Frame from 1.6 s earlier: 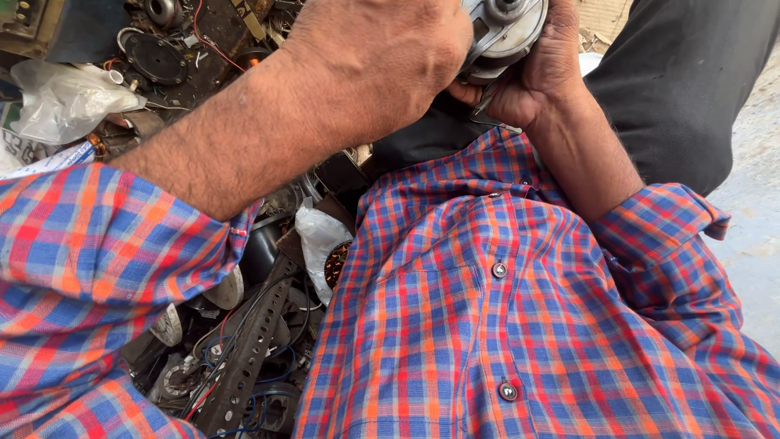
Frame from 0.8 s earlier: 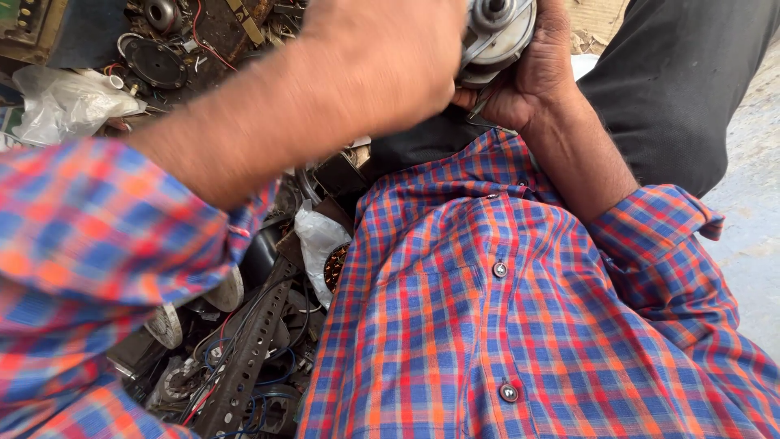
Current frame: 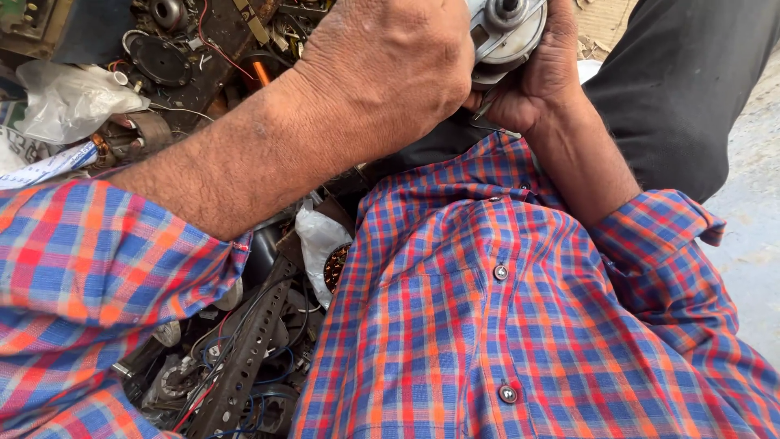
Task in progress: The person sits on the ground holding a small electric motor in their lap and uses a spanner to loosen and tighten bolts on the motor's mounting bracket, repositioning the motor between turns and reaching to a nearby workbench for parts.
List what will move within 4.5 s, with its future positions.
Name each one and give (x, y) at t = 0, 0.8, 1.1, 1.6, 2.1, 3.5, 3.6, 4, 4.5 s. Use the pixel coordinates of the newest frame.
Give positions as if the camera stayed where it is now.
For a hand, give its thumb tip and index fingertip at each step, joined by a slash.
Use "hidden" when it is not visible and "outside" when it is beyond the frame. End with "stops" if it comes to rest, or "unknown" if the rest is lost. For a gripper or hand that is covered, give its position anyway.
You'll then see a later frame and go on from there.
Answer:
left hand: (443, 65)/(422, 47) (446, 62)/(432, 53) (444, 54)/(441, 32) (432, 64)/(412, 55) (444, 65)/(430, 43) (429, 64)/(411, 59) (431, 63)/(409, 58) (419, 65)/(410, 65) (420, 42)/(416, 37)

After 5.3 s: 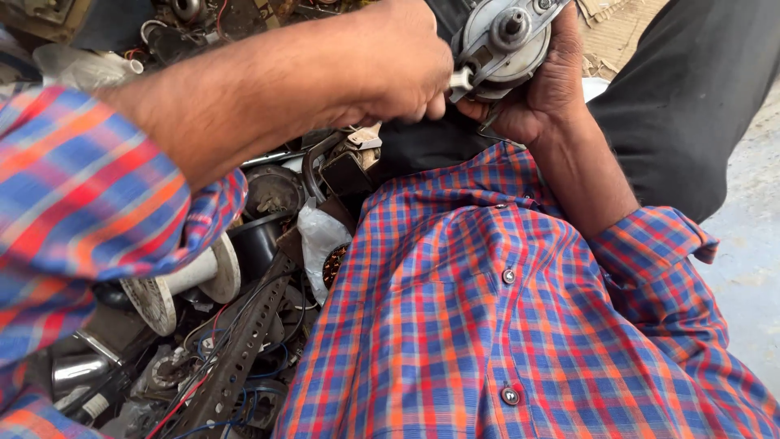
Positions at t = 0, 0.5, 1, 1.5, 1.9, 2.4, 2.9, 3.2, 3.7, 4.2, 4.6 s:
steel spanner: (456, 83) hidden hidden hidden hidden (463, 58) hidden hidden hidden hidden (461, 63)
left hand: (415, 99)/(418, 98) (449, 73)/(429, 68) (438, 69)/(429, 60) (439, 48)/(413, 56) (454, 68)/(421, 70) (410, 61)/(408, 41) (458, 60)/(426, 63) (442, 67)/(426, 77) (437, 62)/(415, 69) (457, 58)/(426, 57) (450, 41)/(422, 20)

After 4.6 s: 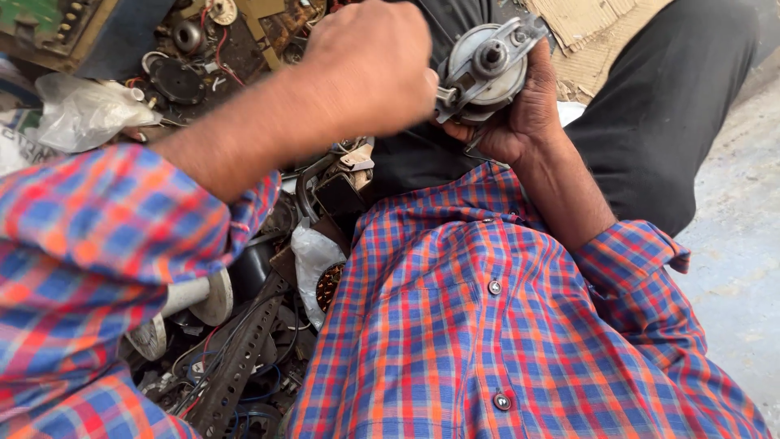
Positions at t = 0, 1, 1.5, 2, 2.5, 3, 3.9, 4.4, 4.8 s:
steel spanner: (444, 95) (434, 84) (429, 78) (428, 88) (437, 101) (438, 97) (444, 103) (441, 98) (446, 88)
left hand: (434, 76)/(407, 57) (447, 105)/(427, 107) (438, 103)/(453, 91) (445, 100)/(451, 78) (446, 119)/(460, 102) (447, 116)/(462, 98) (462, 121)/(466, 95) (451, 121)/(462, 97) (449, 111)/(464, 90)
right hand: (552, 22)/(462, 48) (549, 23)/(460, 48) (553, 27)/(465, 49) (547, 28)/(462, 49) (537, 29)/(458, 62) stops

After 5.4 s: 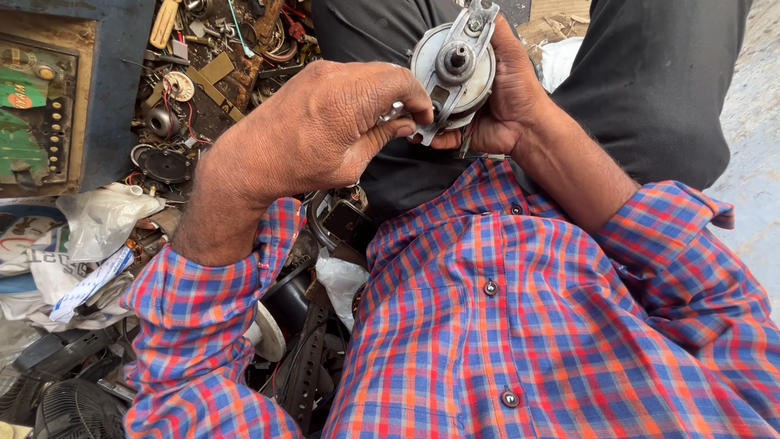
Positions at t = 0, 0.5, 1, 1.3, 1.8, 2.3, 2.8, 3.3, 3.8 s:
steel spanner: (397, 112) (400, 105) (435, 135) (441, 126) (381, 118) (401, 107) (401, 111) (399, 133) (390, 120)
left hand: (412, 133)/(417, 108) (422, 130)/(424, 103) (461, 150)/(450, 122) (465, 150)/(445, 114) (408, 134)/(397, 107) (420, 114)/(415, 94) (419, 118)/(411, 100) (430, 127)/(429, 114) (415, 101)/(419, 96)

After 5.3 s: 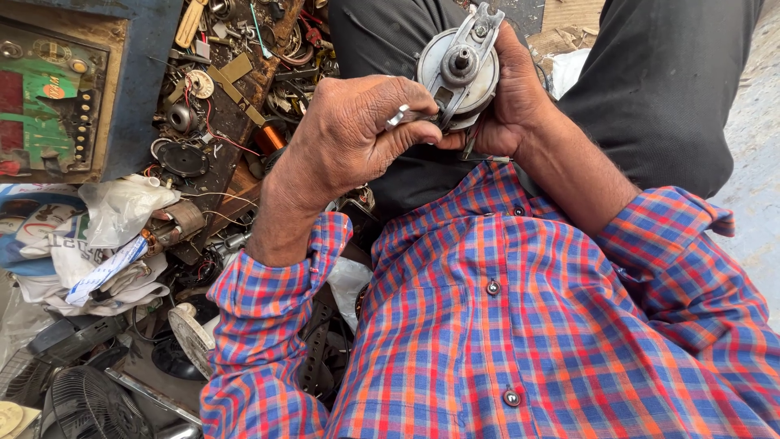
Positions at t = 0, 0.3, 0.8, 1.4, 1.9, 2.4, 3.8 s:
steel spanner: (413, 116) (400, 109) (407, 140) (400, 134) (407, 129) (421, 131) (381, 139)
left hand: (439, 136)/(431, 104) (433, 109)/(426, 101) (421, 110)/(420, 93) (429, 143)/(419, 114) (434, 144)/(424, 114) (454, 148)/(436, 116) (420, 158)/(408, 128)

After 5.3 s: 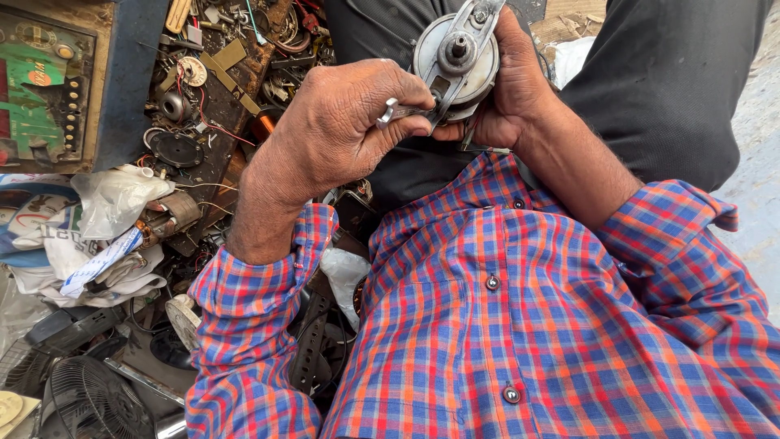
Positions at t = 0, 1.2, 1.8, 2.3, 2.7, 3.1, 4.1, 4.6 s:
steel spanner: (405, 112) (394, 121) (386, 125) (407, 102) (404, 99) (440, 114) (404, 98) (403, 101)
left hand: (432, 129)/(424, 99) (425, 134)/(419, 105) (423, 134)/(415, 105) (437, 120)/(428, 96) (433, 119)/(422, 93) (462, 129)/(439, 100) (426, 111)/(427, 95) (427, 98)/(422, 85)

